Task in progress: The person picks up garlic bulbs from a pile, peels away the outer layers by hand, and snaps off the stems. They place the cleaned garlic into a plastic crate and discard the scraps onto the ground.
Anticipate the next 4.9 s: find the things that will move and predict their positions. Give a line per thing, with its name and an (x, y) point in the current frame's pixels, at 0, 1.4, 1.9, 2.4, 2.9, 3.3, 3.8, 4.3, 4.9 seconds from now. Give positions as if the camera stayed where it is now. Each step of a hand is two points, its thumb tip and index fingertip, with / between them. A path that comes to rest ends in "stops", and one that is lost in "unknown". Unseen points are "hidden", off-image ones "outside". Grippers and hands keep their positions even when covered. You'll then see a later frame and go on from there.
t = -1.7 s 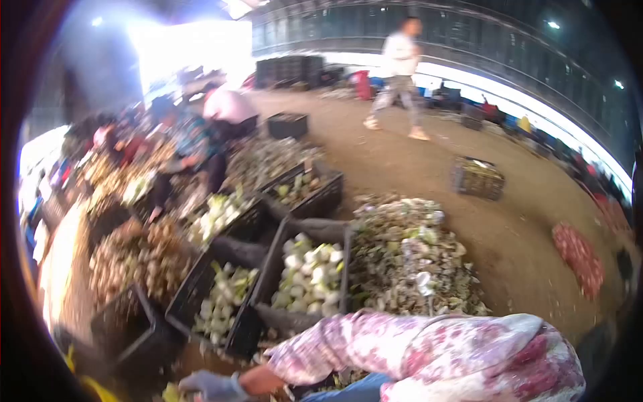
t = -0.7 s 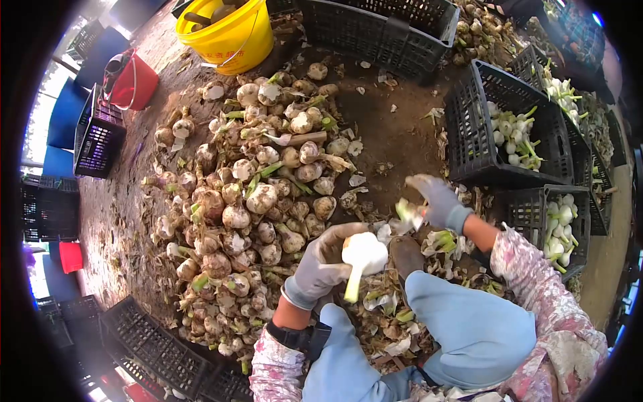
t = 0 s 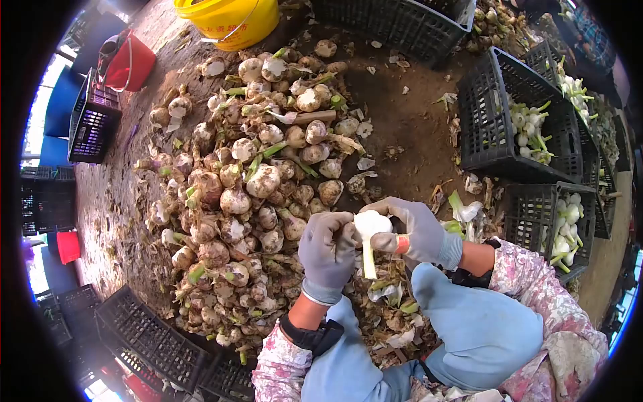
garlic bulb with thin sprouted stem: (314, 153) (319, 161) (340, 221) (336, 223) (340, 224) (329, 222) (321, 231) (316, 235) (324, 234)
left hand: (349, 223)/(344, 217) (339, 235)/(311, 206) (352, 234)/(326, 201) (351, 231)/(328, 202) (342, 224)/(329, 205) (336, 225)/(324, 202) (304, 230)/(311, 209) (296, 216)/(310, 214) (307, 208)/(332, 193)
right hand: (373, 244)/(366, 213) (356, 166)/(352, 160) (362, 202)/(344, 200) (358, 213)/(347, 203) (362, 211)/(348, 206) (367, 215)/(350, 217) (399, 197)/(392, 186) (367, 211)/(364, 204) (347, 229)/(335, 214)

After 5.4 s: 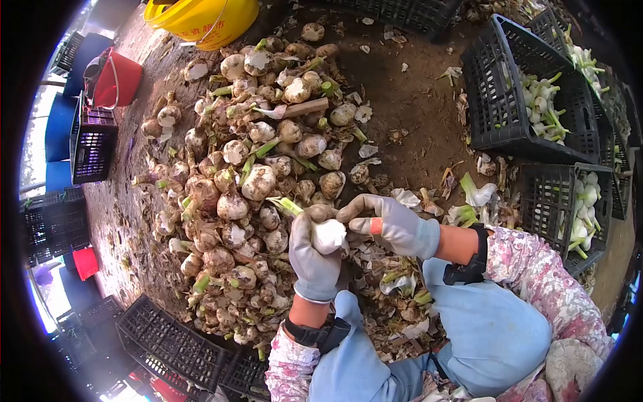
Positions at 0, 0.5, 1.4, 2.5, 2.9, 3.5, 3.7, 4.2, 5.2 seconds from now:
garlic bulb with thin sprouted stem: (328, 235) (317, 237) (297, 227) hidden hidden hidden hidden hidden hidden
large garlic bulb with thick green stem: (258, 182) (258, 182) (258, 182) (222, 180) (257, 181) (323, 185) (332, 191) (351, 204) (340, 225)
left hand: (298, 216)/(318, 214) (285, 215)/(303, 219) (276, 212)/(287, 207) (232, 204)/(199, 169) unknown
right hand: (351, 221)/(342, 218) (371, 256)/(356, 245) (383, 272)/(369, 267) (375, 224)/(347, 233) (383, 243)/(351, 244) (404, 183)/(354, 166) unknown

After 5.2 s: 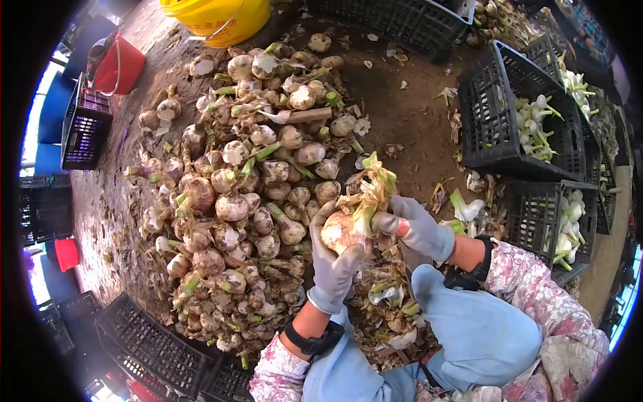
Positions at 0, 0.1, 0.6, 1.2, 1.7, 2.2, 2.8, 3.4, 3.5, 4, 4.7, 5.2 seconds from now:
large garlic bulb with thick green stem: (343, 230) (346, 232) (350, 225) (352, 250) (364, 252) (361, 250) (342, 218) (340, 218) (344, 223) (338, 217) (351, 216) (357, 216)
left hand: (355, 243)/(334, 205) (344, 235)/(336, 206) (325, 222)/(343, 206) (327, 251)/(367, 220) (344, 238)/(375, 225) (340, 235)/(375, 226) (356, 226)/(333, 199) (359, 229)/(337, 201) (362, 233)/(336, 205) (359, 224)/(319, 202) (369, 228)/(343, 199) (375, 228)/(341, 201)
right hand: (377, 220)/(363, 214) (372, 220)/(358, 208) (379, 205)/(369, 200) (409, 190)/(406, 176) (379, 241)/(367, 226) (373, 231)/(367, 220) (378, 206)/(370, 210) (364, 225)/(357, 201) (370, 219)/(361, 202) (373, 214)/(368, 207) (387, 203)/(377, 176) (383, 207)/(372, 193)

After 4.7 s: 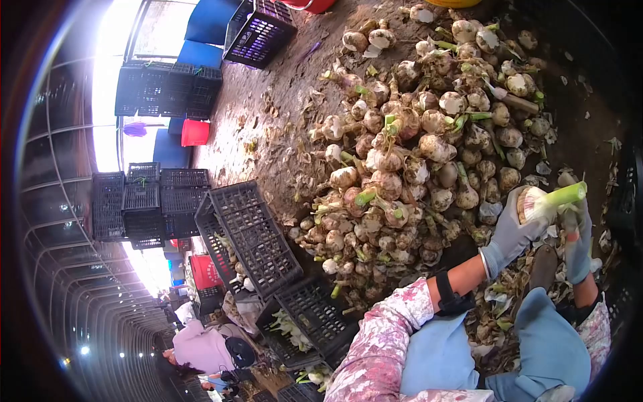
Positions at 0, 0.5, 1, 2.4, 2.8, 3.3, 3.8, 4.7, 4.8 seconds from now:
large garlic bulb with thick green stem: (535, 206) (536, 209) (537, 221) (539, 211) (538, 216) (538, 215) (549, 213) (515, 175) (528, 179)
left hand: (545, 223)/(532, 189) (547, 226)/(531, 189) (542, 230)/(542, 203) (542, 221)/(542, 196) (531, 203)/(534, 191) (529, 200)/(532, 186) (532, 199)/(537, 190) (485, 161)/(498, 148) (510, 170)/(512, 153)
right hand: (569, 208)/(564, 184) (557, 212)/(555, 196) (560, 215)/(558, 206) (569, 223)/(554, 224) (601, 227)/(570, 204) (604, 222)/(579, 200) (594, 218)/(567, 194) (561, 232)/(562, 220) (564, 220)/(565, 201)

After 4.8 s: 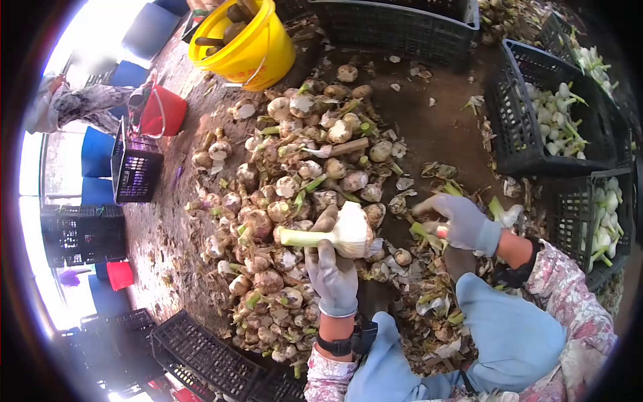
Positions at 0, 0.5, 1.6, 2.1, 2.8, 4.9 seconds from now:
large garlic bulb with thick green stem: (350, 233) (383, 251) (376, 267) (377, 268) (378, 264) (518, 193)
left hand: (323, 241)/(326, 219) (379, 255)/(380, 235) (360, 266)/(374, 253) (326, 251)/(360, 252) (357, 246)/(372, 247) (417, 245)/(400, 213)
right hand: (425, 230)/(420, 211) (394, 228)/(393, 220) (392, 241)/(392, 239) (396, 252)/(395, 253) (392, 242)/(393, 231) (514, 198)/(506, 177)

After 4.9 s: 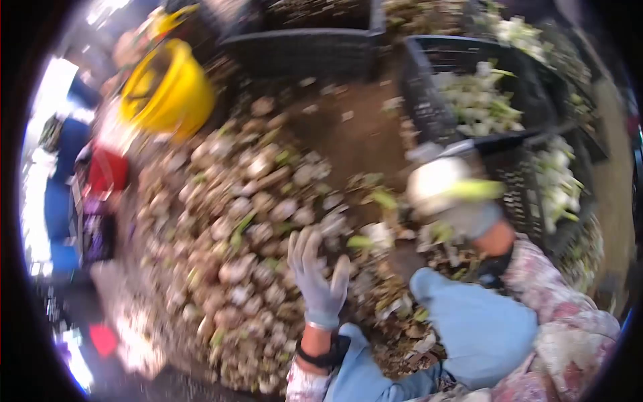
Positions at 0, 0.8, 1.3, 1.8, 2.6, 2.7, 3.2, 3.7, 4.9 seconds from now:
garlic bulb with short pale stem: hidden (325, 245) (317, 251) (313, 263) (310, 258) (308, 260) (307, 264) (279, 272) (296, 270)
left hand: (341, 259)/(316, 234) (337, 257)/(302, 227) (336, 256)/(296, 233) (331, 265)/(302, 240) (319, 255)/(295, 241) (316, 258)/(298, 240) (297, 276)/(287, 245) (258, 270)/(266, 255) (273, 257)/(289, 247)
right hand: (435, 192)/(423, 174) (321, 245)/(323, 241) (331, 234)/(311, 233) (329, 248)/(320, 239) (333, 247)/(322, 237) (335, 252)/(323, 248) (376, 214)/(339, 220) (392, 202)/(379, 205) (311, 248)/(301, 248)

